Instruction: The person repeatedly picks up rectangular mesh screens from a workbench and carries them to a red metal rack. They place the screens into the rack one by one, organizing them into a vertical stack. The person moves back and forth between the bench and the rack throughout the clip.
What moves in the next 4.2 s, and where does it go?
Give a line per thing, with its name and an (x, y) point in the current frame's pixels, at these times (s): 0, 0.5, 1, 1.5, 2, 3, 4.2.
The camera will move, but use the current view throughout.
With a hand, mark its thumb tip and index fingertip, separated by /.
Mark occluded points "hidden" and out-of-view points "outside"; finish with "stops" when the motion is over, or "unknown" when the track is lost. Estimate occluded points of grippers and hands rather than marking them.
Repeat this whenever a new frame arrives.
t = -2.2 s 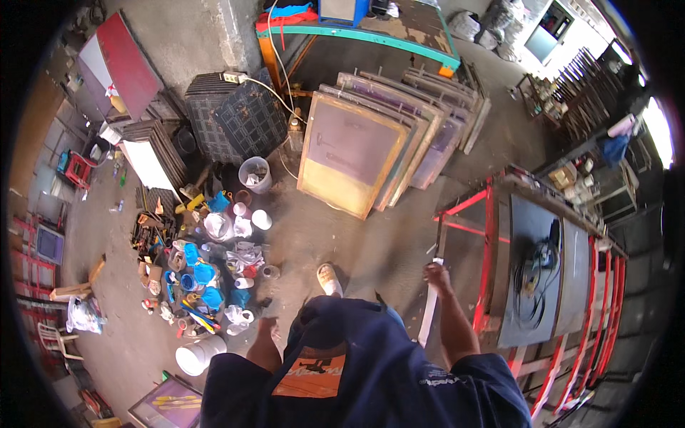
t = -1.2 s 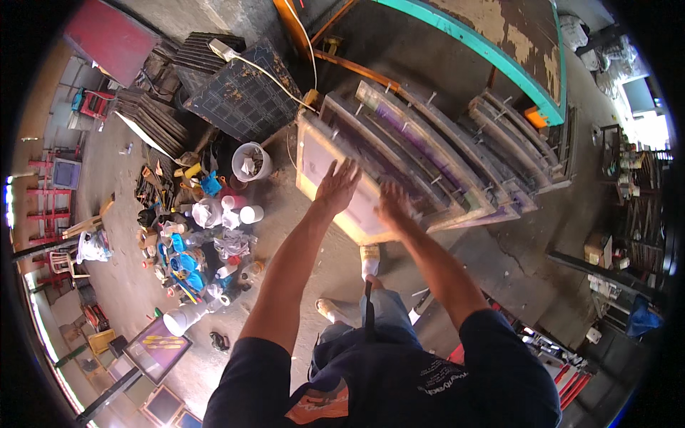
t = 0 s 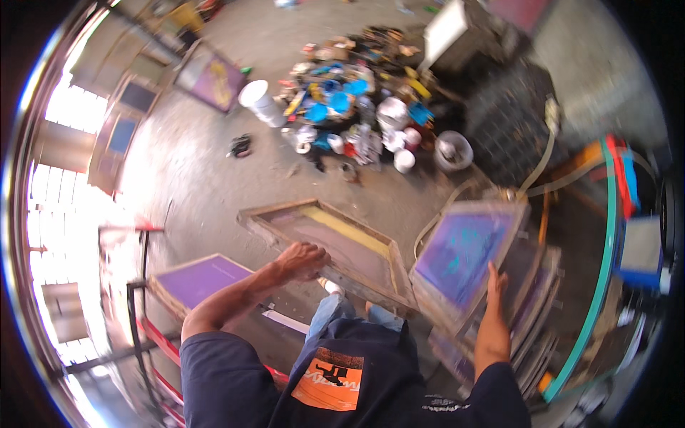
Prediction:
yellow-edged mauve mesh screen: (332, 251) (266, 245) (207, 240) (171, 236) (142, 203) (134, 84) (203, 6)
blue-purple screen with teal design: (462, 257) (413, 254) (269, 197) (181, 155) (160, 133) (161, 75) outside
left hand: (317, 272)/(322, 258) (213, 274)/(206, 273) (161, 247)/(161, 256) (131, 226)/(132, 234) (113, 187)/(113, 196) (122, 77)/(120, 81) outside/(189, 1)
right hand: (491, 263)/(503, 272) (419, 269)/(440, 270) (268, 197)/(293, 183) (177, 153)/(191, 139) (156, 132)/(166, 124) (157, 78)/(163, 77) outside

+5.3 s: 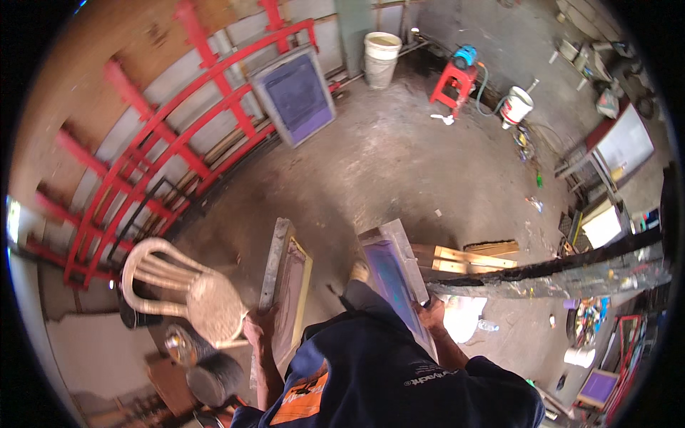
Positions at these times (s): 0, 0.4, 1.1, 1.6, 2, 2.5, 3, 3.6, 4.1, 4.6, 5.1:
yellow-edged mauve mesh screen: (285, 294) (287, 155) (306, 60) (312, 57) (301, 43) (288, 49) (288, 49) hidden hidden hidden hidden
blue-purple screen with teal design: (394, 284) (384, 199) (386, 123) (381, 92) (372, 83) (328, 81) (308, 81) (309, 88) hidden hidden hidden
left hand: (277, 307)/(265, 314) (277, 183)/(263, 186) (313, 82)/(303, 88) (313, 74)/(305, 81) (301, 61)/(295, 61) (301, 160)/(309, 167) (363, 159)/(369, 164) (323, 188)/(327, 188) (371, 230)/(381, 229) (399, 262)/(397, 256) (437, 322)/(435, 312)
right hand: (412, 306)/(422, 298) (394, 216)/(406, 220) (396, 130)/(404, 136) (395, 91)/(403, 94) (383, 81)/(391, 79) (344, 71)/(343, 72) (312, 70)/(308, 69) (305, 93)/(308, 91) (270, 167)/(269, 167) (258, 333)/(253, 331) (362, 422)/(354, 424)

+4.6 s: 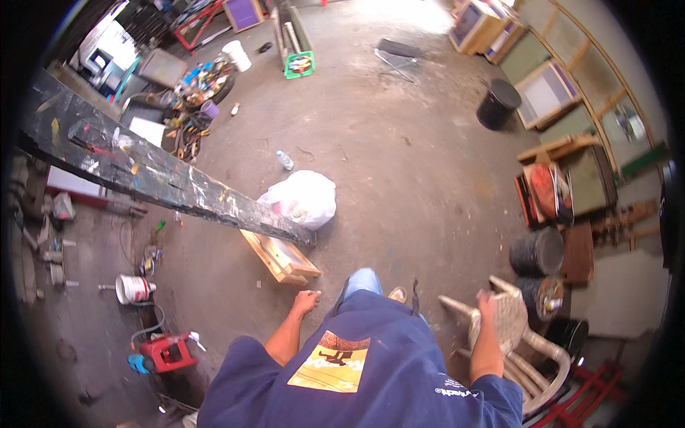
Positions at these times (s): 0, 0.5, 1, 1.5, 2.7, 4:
left hand: (321, 290)/(319, 294) (325, 211)/(321, 220) (329, 83)/(329, 89) (306, 76)/(306, 81) (297, 8)/(299, 11) (216, 35)/(216, 38)
right hand: (479, 299)/(482, 302) (444, 161)/(452, 163) (447, 163)/(451, 166) outside outside (250, 12)/(252, 12)

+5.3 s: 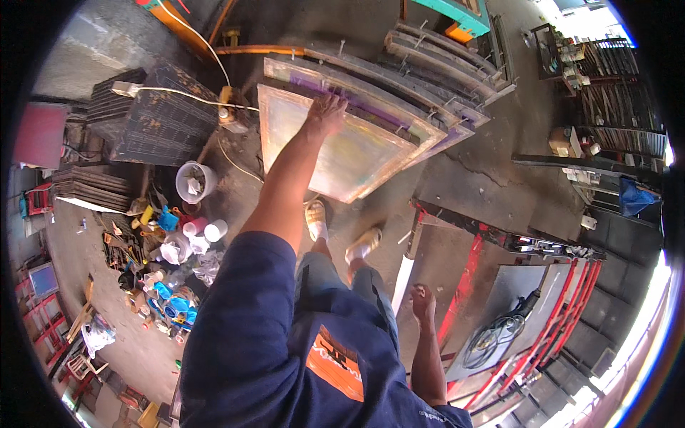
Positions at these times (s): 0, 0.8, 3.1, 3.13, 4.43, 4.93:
pale yellow-stained mesh screen: (334, 148) (293, 231) outside outside outside outside
greenish screen with purple patch: (369, 109) (339, 125) (243, 371) (242, 374) (222, 410) (191, 403)
left hand: (339, 118)/(343, 101) (298, 261)/(299, 252) outside outside outside outside
right hand: (412, 287)/(414, 286) (368, 102)/(380, 78) (250, 421)/(243, 418) (250, 422)/(242, 419) outside outside

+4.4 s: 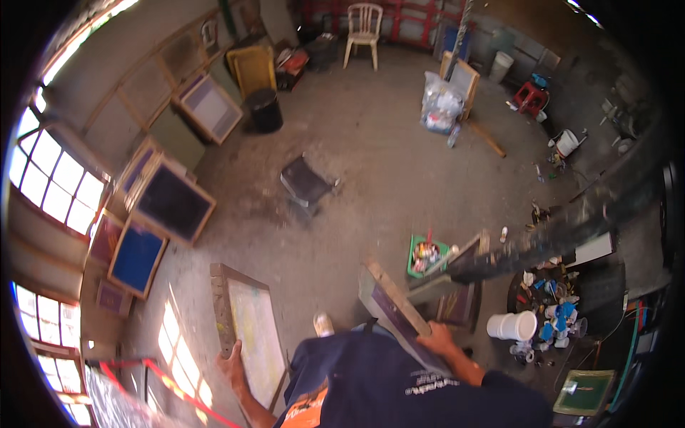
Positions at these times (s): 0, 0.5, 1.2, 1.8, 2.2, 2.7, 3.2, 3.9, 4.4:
pale yellow-stained mesh screen: (252, 337) (246, 146) (332, 70) (354, 47) (375, 36) (404, 28) (432, 30) (458, 43) (457, 43)
greenish screen with purple patch: (398, 316) (401, 176) (412, 83) (413, 45) (417, 36) (432, 26) (451, 29) (470, 29) (475, 32)
left hand: (240, 344)/(231, 353) (243, 133)/(228, 143) (330, 51)/(320, 57) (356, 36)/(345, 39) (375, 28)/(368, 31) (406, 23)/(403, 24) (435, 26)/(432, 27) (456, 39)/(454, 40) (458, 40)/(457, 40)
right hand: (418, 340)/(428, 328) (409, 241)/(420, 243) (419, 119)/(428, 124) (418, 68)/(426, 73) (420, 57)/(426, 62) (431, 44)/(434, 48) (446, 46)/(448, 48) (472, 43)/(472, 45) (480, 42)/(483, 47)

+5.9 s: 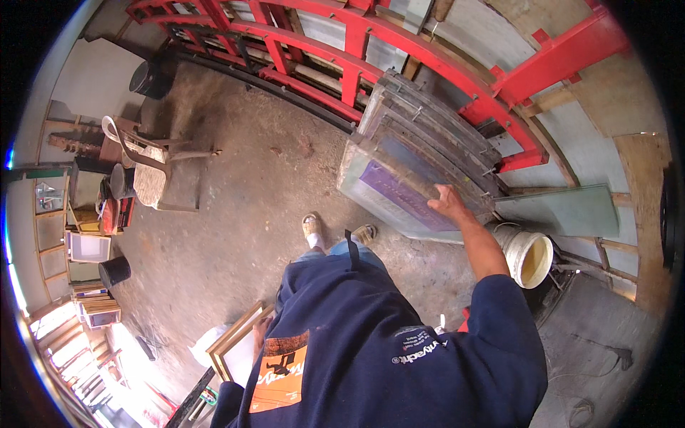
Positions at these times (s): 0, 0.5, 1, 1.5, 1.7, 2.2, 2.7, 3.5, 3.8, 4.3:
greenish screen with purple patch: (405, 195) (402, 182) (346, 166) hidden hidden hidden hidden hidden hidden hidden
left hand: (275, 319)/(273, 319) (251, 287)/(251, 287) (194, 294)/(200, 294) (248, 320)/(254, 318) (229, 300)/(234, 297) (201, 352)/(207, 351) (174, 382)/(182, 383) (175, 408)/(180, 408) (165, 411)/(169, 410) (188, 415)/(188, 412)
right hand: (430, 203)/(437, 185) (427, 202)/(439, 193) (288, 199)/(293, 195) (167, 201)/(169, 198) (141, 258)/(142, 254) (138, 308)/(136, 302) (141, 307)/(141, 304) (142, 368)/(142, 365) (146, 371)/(146, 368) (151, 408)/(150, 406)

